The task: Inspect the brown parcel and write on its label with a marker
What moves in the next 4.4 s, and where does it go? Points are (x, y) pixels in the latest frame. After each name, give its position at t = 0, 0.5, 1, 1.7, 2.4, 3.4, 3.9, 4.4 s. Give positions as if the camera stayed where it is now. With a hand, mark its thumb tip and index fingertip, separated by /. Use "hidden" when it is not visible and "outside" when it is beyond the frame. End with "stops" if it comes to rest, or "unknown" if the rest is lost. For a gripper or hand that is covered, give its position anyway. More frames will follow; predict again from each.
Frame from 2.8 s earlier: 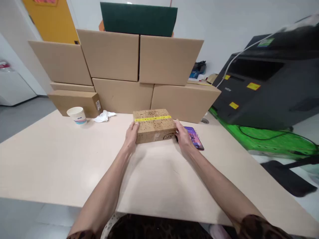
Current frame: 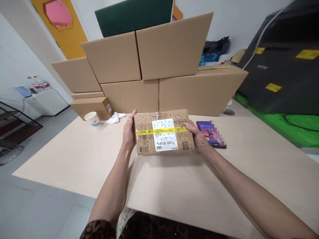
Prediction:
brown parcel with yellow tape: (163, 133) (170, 124) (165, 114) (177, 112) (173, 110) (175, 119) (172, 114) (163, 125)
left hand: (131, 115)/(138, 111) (148, 127)/(149, 118) (159, 128)/(153, 116) (163, 130)/(159, 120) (152, 124)/(151, 115) (141, 121)/(158, 115) (166, 138)/(164, 124) (150, 121)/(142, 118)
right hand: (185, 124)/(181, 118) (192, 119)/(192, 108) (189, 119)/(188, 113) (186, 120)/(187, 112) (200, 111)/(185, 113) (205, 105)/(183, 104) (202, 105)/(183, 117) (188, 113)/(182, 128)

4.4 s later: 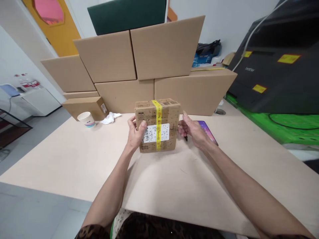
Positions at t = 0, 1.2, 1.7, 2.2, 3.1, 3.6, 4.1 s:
brown parcel with yellow tape: (158, 125) (171, 118) (178, 124) (173, 131) (162, 129) (167, 129) (170, 129)
left hand: (144, 122)/(137, 118) (160, 131)/(155, 114) (155, 131)/(159, 118) (148, 126)/(165, 124) (137, 119)/(137, 118) unknown
right hand: (181, 113)/(176, 128) (177, 121)/(171, 122) unknown

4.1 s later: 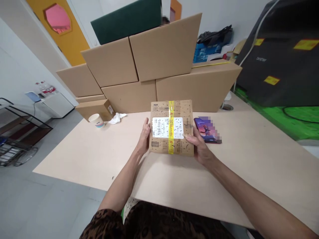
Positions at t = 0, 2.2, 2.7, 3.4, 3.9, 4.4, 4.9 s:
brown parcel with yellow tape: (171, 127) (161, 135) (162, 133) (166, 125) (166, 129) (154, 124) (158, 119)

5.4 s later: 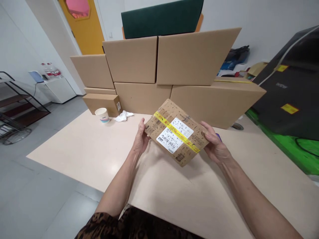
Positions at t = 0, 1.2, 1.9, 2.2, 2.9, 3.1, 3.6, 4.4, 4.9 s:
brown parcel with yellow tape: (176, 133) (166, 129) (170, 134) (171, 134) (174, 135) stops
black marker: hidden (193, 136) (221, 131) (206, 139) (204, 145) (203, 145) (207, 144) stops
left hand: (143, 121)/(147, 119) (151, 123)/(152, 124) (157, 126)/(155, 126) (160, 127)/(157, 126) (164, 129)/(156, 126) stops
right hand: (203, 132)/(200, 123) (192, 143)/(196, 144) (194, 130)/(196, 131) (183, 133)/(184, 133) (183, 134)/(185, 137) (183, 133)/(185, 137) (185, 132)/(188, 137) (188, 132)/(190, 137) (187, 134)/(188, 139)

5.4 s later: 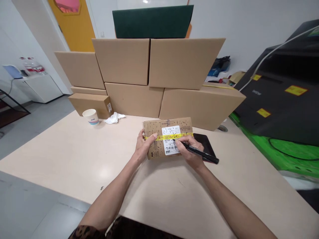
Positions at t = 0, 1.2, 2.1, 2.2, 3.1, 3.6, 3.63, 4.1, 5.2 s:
brown parcel with yellow tape: (168, 138) (168, 138) (165, 132) (164, 133) (164, 127) stops
black marker: (197, 152) (194, 178) (180, 178) stops
smartphone: (205, 147) (205, 147) (202, 145) (202, 145) (203, 146) (179, 134) (177, 134) (169, 132) (178, 146)
left hand: (158, 133)/(150, 129) (157, 133)/(151, 129) (150, 128)/(144, 125) (149, 128)/(144, 125) (177, 160)/(181, 148) (181, 143)/(179, 137) (180, 142)/(178, 136) (170, 141)/(168, 131) (167, 143)/(171, 137)
right hand: (178, 140)/(179, 144) (191, 167)/(188, 173) (197, 150)/(207, 143) (195, 150)/(206, 141) (203, 144)/(208, 144) (185, 135)/(185, 128) (183, 135)/(183, 127) (174, 135)/(174, 126) (184, 131)/(183, 127)

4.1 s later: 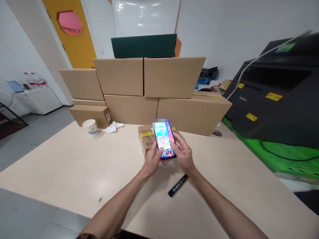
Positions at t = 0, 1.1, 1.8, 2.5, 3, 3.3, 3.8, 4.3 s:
smartphone: (165, 139) (174, 152) (164, 140) (163, 143) (168, 143) (171, 143) (175, 166) (166, 153)
left hand: (166, 147)/(165, 138) (163, 149)/(168, 143) (144, 132)/(151, 128) (143, 132)/(148, 127) (147, 134)/(153, 130) (149, 136)/(154, 133) (165, 149)/(187, 162) (153, 143)/(176, 151)
right hand: (170, 142)/(170, 133) (179, 138)/(178, 134) (173, 144)/(172, 137) (179, 140)/(169, 140) (185, 135)/(174, 138) (187, 132)/(177, 134) (180, 136)/(175, 141) (179, 138)/(175, 145)

